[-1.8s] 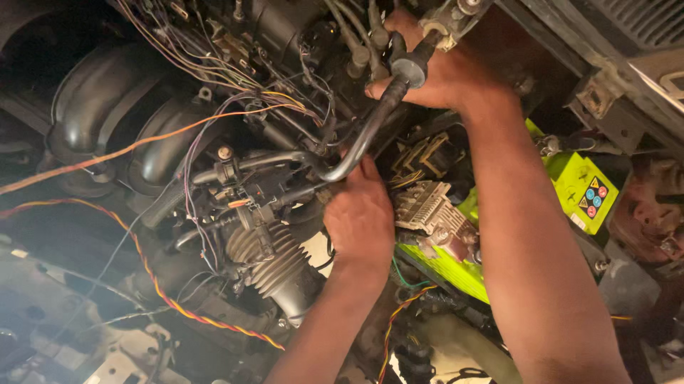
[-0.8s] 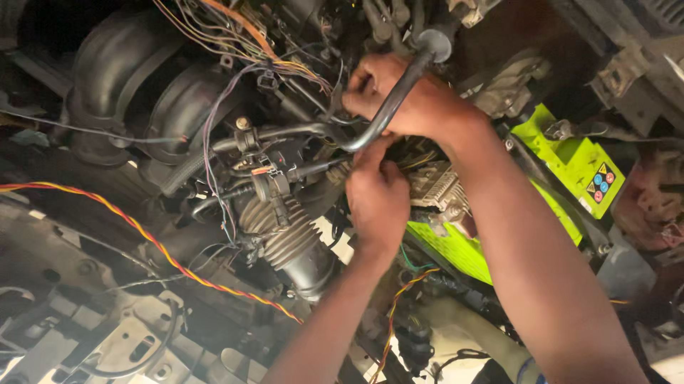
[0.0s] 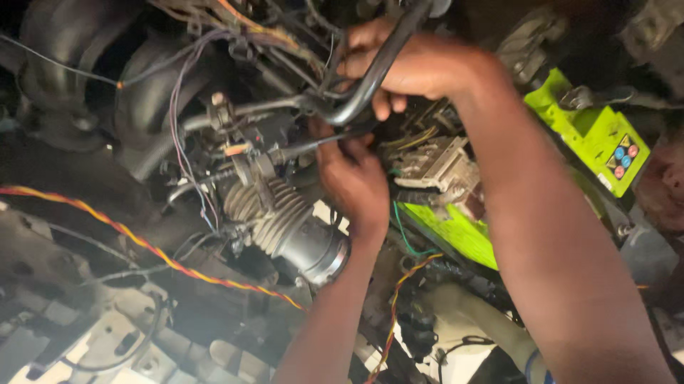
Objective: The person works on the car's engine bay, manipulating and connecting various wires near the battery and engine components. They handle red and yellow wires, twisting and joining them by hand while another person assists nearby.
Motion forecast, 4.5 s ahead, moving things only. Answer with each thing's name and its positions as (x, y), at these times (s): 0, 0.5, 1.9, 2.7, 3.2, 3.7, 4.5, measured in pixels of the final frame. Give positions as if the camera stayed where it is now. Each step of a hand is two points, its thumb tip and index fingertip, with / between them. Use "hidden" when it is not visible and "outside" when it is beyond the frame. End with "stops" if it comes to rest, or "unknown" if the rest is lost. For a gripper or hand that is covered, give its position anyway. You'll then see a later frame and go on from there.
left hand: (348, 138)/(317, 106) (347, 125)/(321, 110) (357, 130)/(338, 111) (332, 132)/(325, 119) (333, 130)/(321, 120) (336, 135)/(313, 112) (335, 121)/(310, 110)
right hand: (339, 68)/(343, 80) (339, 66)/(347, 106) (342, 69)/(348, 83) (337, 187)/(331, 171) (346, 133)/(337, 116) (368, 106)/(362, 89) (336, 95)/(333, 97)

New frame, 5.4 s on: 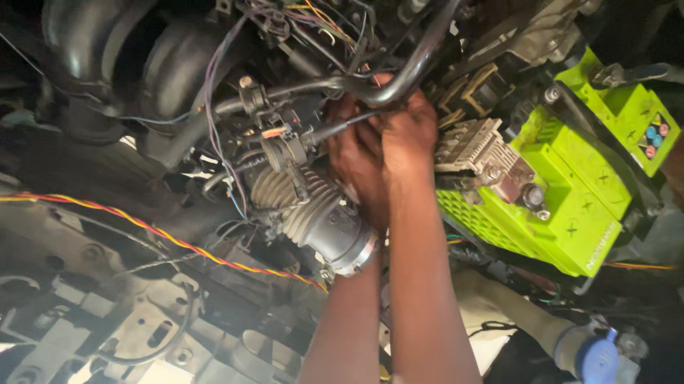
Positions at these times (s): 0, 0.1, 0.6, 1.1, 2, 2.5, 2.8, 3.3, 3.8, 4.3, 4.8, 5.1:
left hand: (364, 112)/(350, 92) (364, 115)/(351, 97) (367, 118)/(354, 105) (357, 117)/(349, 105) (360, 122)/(339, 108) (361, 130)/(334, 118) (363, 129)/(348, 120) (363, 128)/(335, 103) (368, 131)/(339, 104) (364, 132)/(335, 106) (383, 134)/(366, 103) (381, 129)/(360, 103)
right hand: (378, 96)/(381, 82) (382, 97)/(382, 84) (389, 110)/(386, 84) (382, 90)/(396, 84) (373, 136)/(386, 84) (383, 115)/(372, 93) (356, 117)/(358, 107) (357, 124)/(350, 107) (363, 106)/(364, 105) (373, 116)/(371, 119) (373, 133)/(378, 129) (385, 124)/(381, 133)

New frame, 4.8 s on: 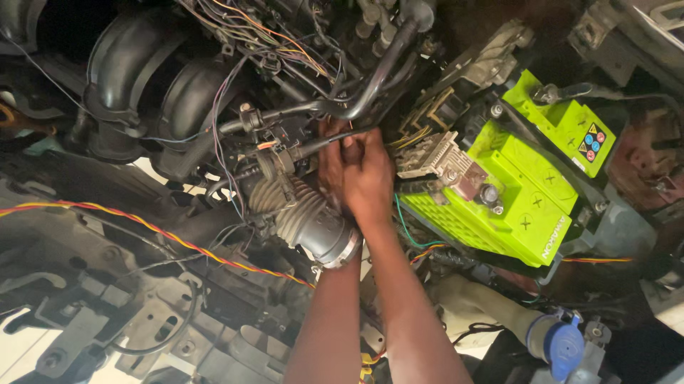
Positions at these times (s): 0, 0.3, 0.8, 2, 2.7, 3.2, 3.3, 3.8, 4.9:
ribbed black air intake hose with metal clamp: (306, 217) (306, 217) (306, 217) (306, 217) (306, 217) (301, 224) (305, 229) (298, 229) (295, 235)
left hand: (358, 141)/(343, 115) (356, 137)/(338, 116) (351, 128)/(320, 108) (341, 139)/(316, 122) (354, 136)/(335, 127) (365, 292)/(347, 288) (302, 344)/(297, 334) (281, 308)/(268, 307) (304, 308)/(304, 262)
right hand: (349, 140)/(354, 137) (358, 132)/(357, 140) (356, 138)/(387, 107) (349, 148)/(361, 129) (364, 109)/(360, 130) (341, 202)/(338, 190) (351, 218)/(323, 223) (324, 247)/(324, 220) (335, 194)/(318, 193)

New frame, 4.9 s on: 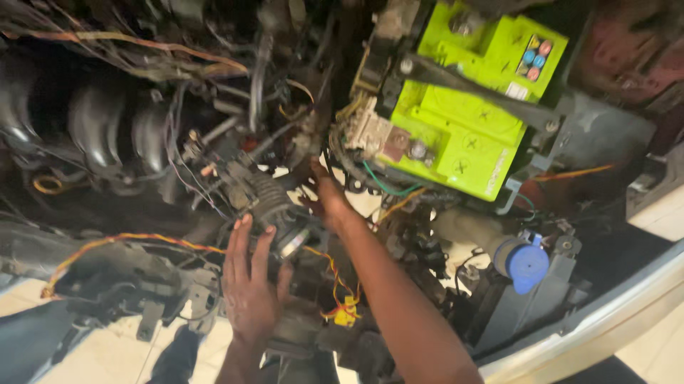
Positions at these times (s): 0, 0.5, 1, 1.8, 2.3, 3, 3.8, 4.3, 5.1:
ribbed black air intake hose with metal clamp: (269, 209) (268, 205) (266, 209) (268, 211) (271, 207) (271, 207) (273, 199) (252, 189) (252, 189)
left hand: (287, 266)/(269, 231) (284, 266)/(268, 228) (283, 266)/(265, 232) (284, 266)/(267, 232) (282, 265)/(266, 231) (286, 267)/(272, 229) (274, 261)/(269, 223) (243, 271)/(223, 215) (105, 222)/(93, 186)
right hand: (316, 160)/(308, 163) (319, 159)/(312, 174) (303, 178)/(312, 170) (287, 166)/(294, 164) (304, 160)/(314, 160) (302, 161)/(303, 162) (391, 214)/(407, 205) (339, 326)/(343, 304) (347, 354)/(361, 308)

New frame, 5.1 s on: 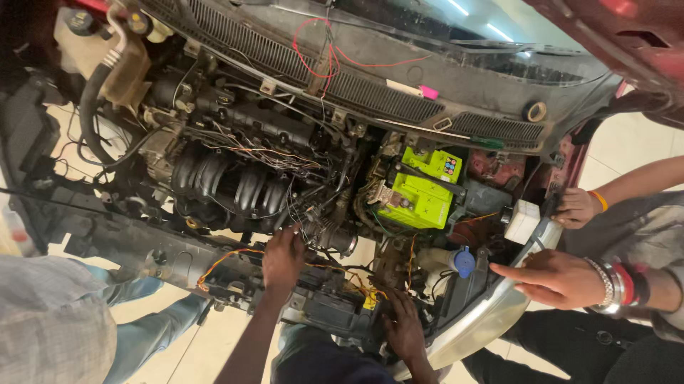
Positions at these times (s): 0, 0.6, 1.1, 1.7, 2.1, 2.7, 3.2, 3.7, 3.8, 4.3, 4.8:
left hand: (299, 241)/(297, 227) (314, 146)/(315, 156) (316, 147)/(317, 159) (319, 147)/(316, 162) (314, 147)/(314, 158) (302, 145)/(304, 142) (303, 158)/(309, 136) (306, 159)/(311, 141) (306, 159)/(310, 142) (309, 157)/(311, 141) (308, 153)/(310, 140)
right hand: (385, 318)/(391, 291) (376, 311)/(386, 292) (303, 199)/(303, 180) (317, 268)/(313, 253) (314, 239)/(312, 220) (323, 150)/(321, 152) (320, 146)/(321, 153) (319, 146)/(321, 155) (319, 145)/(320, 155) (319, 148)/(320, 155) (321, 146)/(315, 156)

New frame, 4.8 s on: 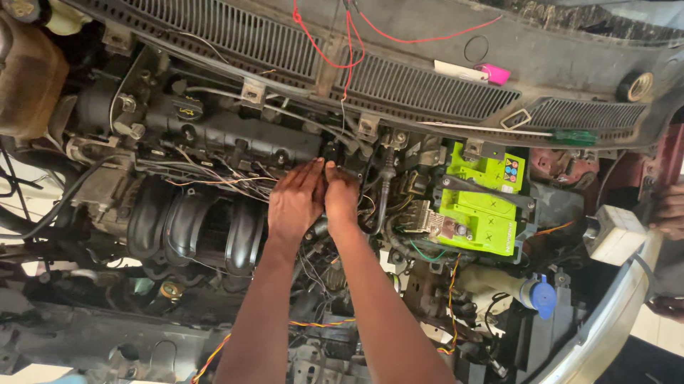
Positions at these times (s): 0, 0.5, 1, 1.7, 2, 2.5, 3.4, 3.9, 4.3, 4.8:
left hand: (319, 180)/(319, 160) (319, 183)/(317, 162) (320, 190)/(321, 162) (319, 181)/(317, 160) (317, 183)/(316, 159) (319, 176)/(316, 158) (334, 165)/(333, 144) (353, 143)/(344, 132) (347, 147)/(344, 134) (346, 149)/(346, 140)
right hand: (331, 162)/(323, 176) (330, 164)/(324, 178) (329, 162)/(324, 175) (327, 164)/(319, 173) (328, 167)/(321, 174) (335, 214)/(336, 196) (367, 159)/(366, 152) (366, 156)/(367, 146) (367, 154)/(369, 145) (366, 142)/(369, 125)

